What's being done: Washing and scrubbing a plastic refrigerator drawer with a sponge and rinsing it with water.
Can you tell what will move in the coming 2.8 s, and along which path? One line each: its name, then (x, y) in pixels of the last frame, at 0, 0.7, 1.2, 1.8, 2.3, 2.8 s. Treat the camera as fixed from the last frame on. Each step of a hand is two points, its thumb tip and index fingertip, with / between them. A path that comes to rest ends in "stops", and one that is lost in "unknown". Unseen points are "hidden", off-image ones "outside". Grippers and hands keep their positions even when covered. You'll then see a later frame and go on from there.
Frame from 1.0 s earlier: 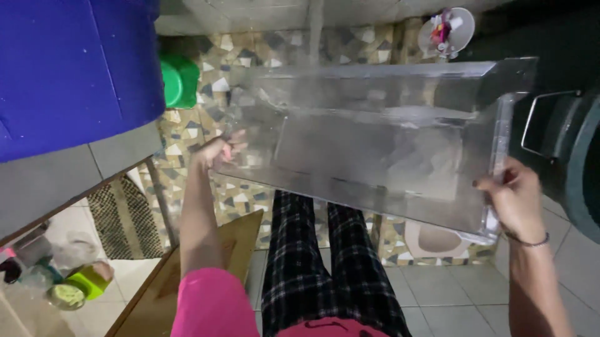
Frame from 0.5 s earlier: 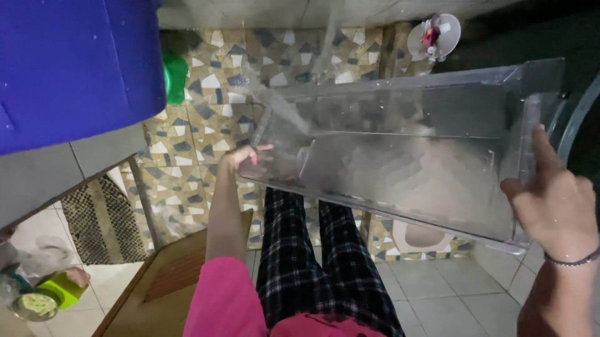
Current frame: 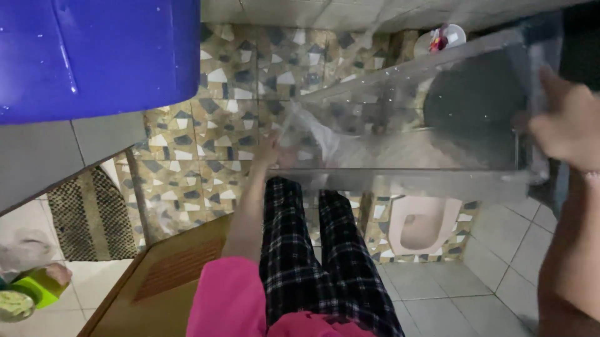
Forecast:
clear plastic refrigerator drawer: (412, 126) (365, 86) (352, 83) (336, 78) (341, 73) (333, 81)
left hand: (283, 143)/(281, 128) (373, 70)/(377, 64) (359, 79)/(344, 76) (327, 66)/(320, 59) (358, 50)/(351, 48) (363, 64)/(356, 57)
right hand: (518, 125)/(541, 76) (374, 112)/(391, 75) (342, 120)/(358, 92) (339, 33)/(339, 26) (523, 3)/outside unknown

